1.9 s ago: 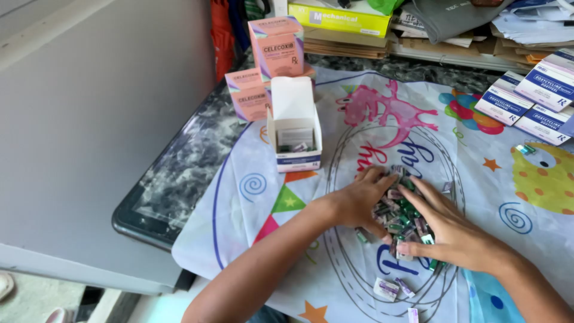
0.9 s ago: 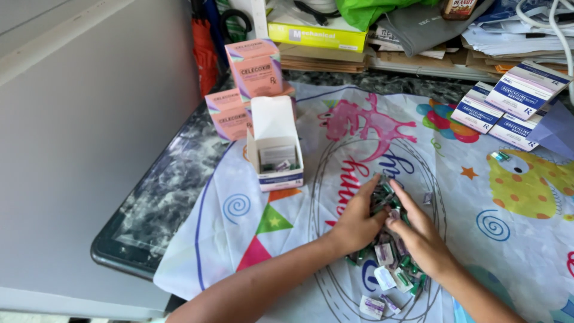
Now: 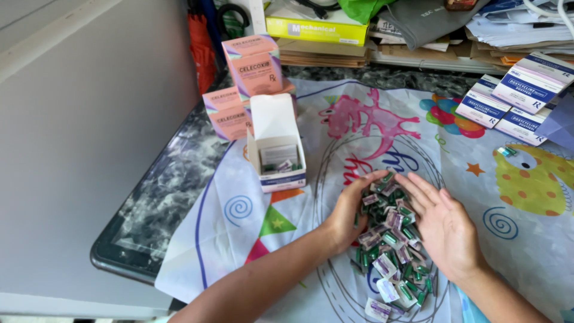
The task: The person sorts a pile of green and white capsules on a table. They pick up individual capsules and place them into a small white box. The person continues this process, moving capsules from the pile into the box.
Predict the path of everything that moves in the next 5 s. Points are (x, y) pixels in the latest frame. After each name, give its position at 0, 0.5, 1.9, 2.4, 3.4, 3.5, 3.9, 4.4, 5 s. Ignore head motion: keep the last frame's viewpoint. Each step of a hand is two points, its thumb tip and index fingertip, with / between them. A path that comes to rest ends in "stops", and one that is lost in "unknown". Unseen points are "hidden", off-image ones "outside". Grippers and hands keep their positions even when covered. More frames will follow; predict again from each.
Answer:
pile of green and white capsules: (390, 240) (392, 243) (399, 246) (398, 249) (398, 256) (401, 254) (405, 256) (400, 235) (395, 233)
left hand: (368, 178)/(389, 174) (364, 168)/(389, 185) (385, 211)/(387, 171) (402, 222)/(394, 178) (349, 283)/(374, 187) (354, 277)/(378, 182) (369, 291)/(405, 198) (375, 311)/(436, 279) (392, 287)/(413, 276)
right hand: (445, 189)/(406, 174) (476, 181)/(428, 180) (425, 198)/(412, 179) (416, 203)/(407, 180) (464, 213)/(430, 190) (479, 187)/(440, 191) (490, 195)/(432, 215) (470, 184)/(441, 193) (446, 204)/(418, 224)

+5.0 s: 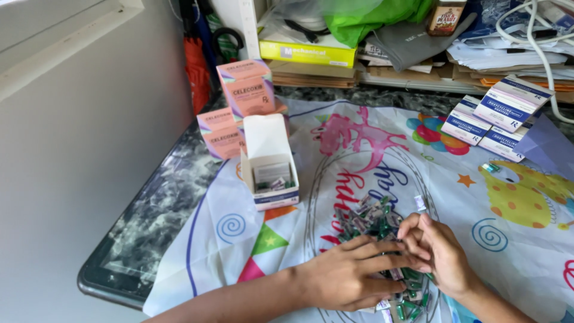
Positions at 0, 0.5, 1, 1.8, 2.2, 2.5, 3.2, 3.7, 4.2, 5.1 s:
pile of green and white capsules: (381, 247) (384, 257) (386, 263) (376, 262) (375, 265) (377, 262) (376, 264) (372, 249) (369, 239) (371, 248)
left hand: (381, 302)/(400, 290) outside/(407, 266) (359, 316)/(379, 215) (355, 313)/(376, 214) (353, 309)/(371, 213) (352, 307)/(370, 211) (363, 310)/(369, 212) (362, 273)/(367, 210) (352, 256)/(362, 221) (348, 230)/(361, 206)
right hand: (429, 217)/(404, 237) (420, 249)/(408, 210) outside/(406, 235) outside/(364, 251) outside/(376, 233) (394, 319)/(382, 221) (382, 301)/(371, 220) (380, 265)/(369, 218) (378, 251)/(367, 214) (378, 228)/(378, 220)

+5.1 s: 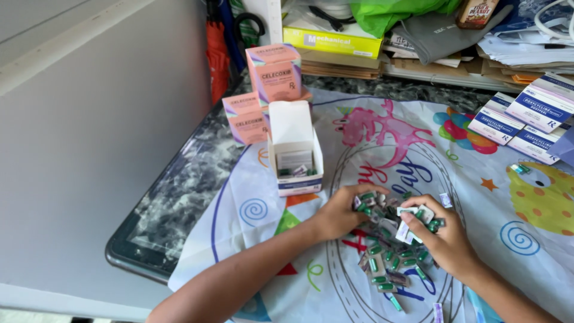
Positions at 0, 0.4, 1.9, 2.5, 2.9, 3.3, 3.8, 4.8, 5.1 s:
handful of green capsules: (366, 204) (366, 191) (355, 198) (355, 203) (320, 170) (282, 135) (294, 139) hidden hidden
left hand: (373, 218)/(388, 195) (375, 198)/(384, 185) (358, 174)/(371, 185) (371, 180)/(359, 202) (329, 139)/(320, 162) (301, 117)/(288, 133) (307, 126)/(299, 133) (311, 162)/(315, 123) (306, 159)/(317, 118)
right hand: (404, 218)/(403, 211) (427, 200)/(419, 201) (442, 200)/(421, 195) (439, 200)/(420, 195) (438, 201)/(419, 196) (437, 200)/(419, 196) (436, 201)/(418, 196) (429, 207)/(414, 201) (427, 210)/(412, 213)

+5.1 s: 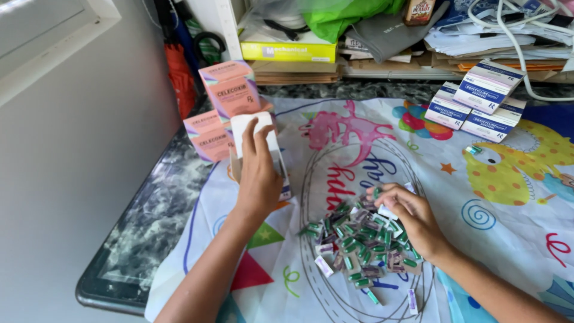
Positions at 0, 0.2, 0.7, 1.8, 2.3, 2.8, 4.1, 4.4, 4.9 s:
pile of green and white capsules: (368, 242) (368, 242) (381, 242) (371, 238) (371, 238) (371, 238) (361, 231) stops
single capsule blister packet: (410, 188) hidden hidden (411, 188) (377, 204) hidden hidden hidden hidden
left hand: (268, 168)/(271, 127) (284, 167)/(287, 146) (332, 281)/(323, 247) (320, 235)/(318, 247) (312, 223)/(302, 228) (324, 213)/(318, 214) (340, 219)/(339, 207) (331, 204)/(340, 202) (331, 202)/(344, 197)
right hand: (388, 202)/(377, 206) (395, 199)/(383, 209) (446, 167)/(431, 184) (422, 187)/(410, 191) (385, 202)/(377, 193) (450, 171)/(461, 150) (375, 221)/(374, 210) (391, 203)/(381, 198) (386, 208)/(377, 201)

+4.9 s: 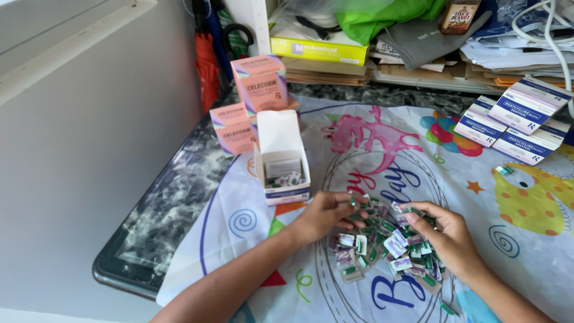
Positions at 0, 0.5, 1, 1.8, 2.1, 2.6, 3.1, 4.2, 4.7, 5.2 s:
single capsule blister packet: hidden hidden hidden (387, 240) (379, 224) (386, 238) (384, 235) hidden hidden hidden
left hand: (354, 205)/(367, 201) (358, 219)/(374, 203) (365, 225)/(381, 218) (384, 245)/(385, 237) (374, 227)/(377, 225) (378, 237)/(383, 236) (376, 235)/(382, 233) (369, 229)/(377, 223) (374, 242)/(381, 237) (336, 189)/(335, 188)
right hand: (410, 217)/(400, 209) (411, 219)/(399, 211) (416, 218)/(412, 212) (393, 248)/(393, 239) (412, 225)/(409, 200) (397, 241)/(398, 226) (394, 242)/(399, 229) (407, 236)/(412, 232) (408, 237)/(411, 229) (415, 238)/(412, 229)

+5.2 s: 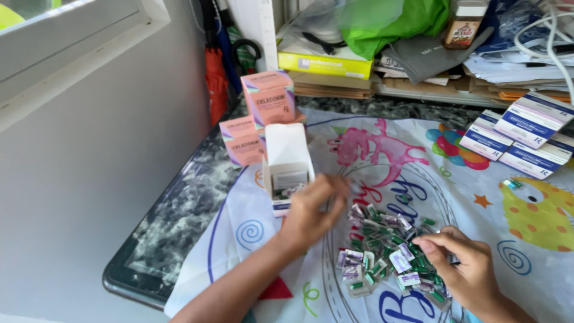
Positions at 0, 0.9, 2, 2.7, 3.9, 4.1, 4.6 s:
pile of green and white capsules: (387, 253) (387, 253) (401, 254) (386, 254) (387, 272) stops
left hand: (341, 198)/(341, 197) (383, 254)/(387, 244) (387, 271)/(387, 252) (387, 264)/(392, 249) (389, 259)/(394, 242) (386, 258)/(395, 239) (385, 247)/(394, 231)
right hand: (421, 248)/(418, 239) (476, 214)/(443, 211) (410, 274)/(400, 257) (408, 266)/(399, 250) (408, 250)/(407, 237) (411, 248)/(410, 240) (411, 243)/(409, 232)

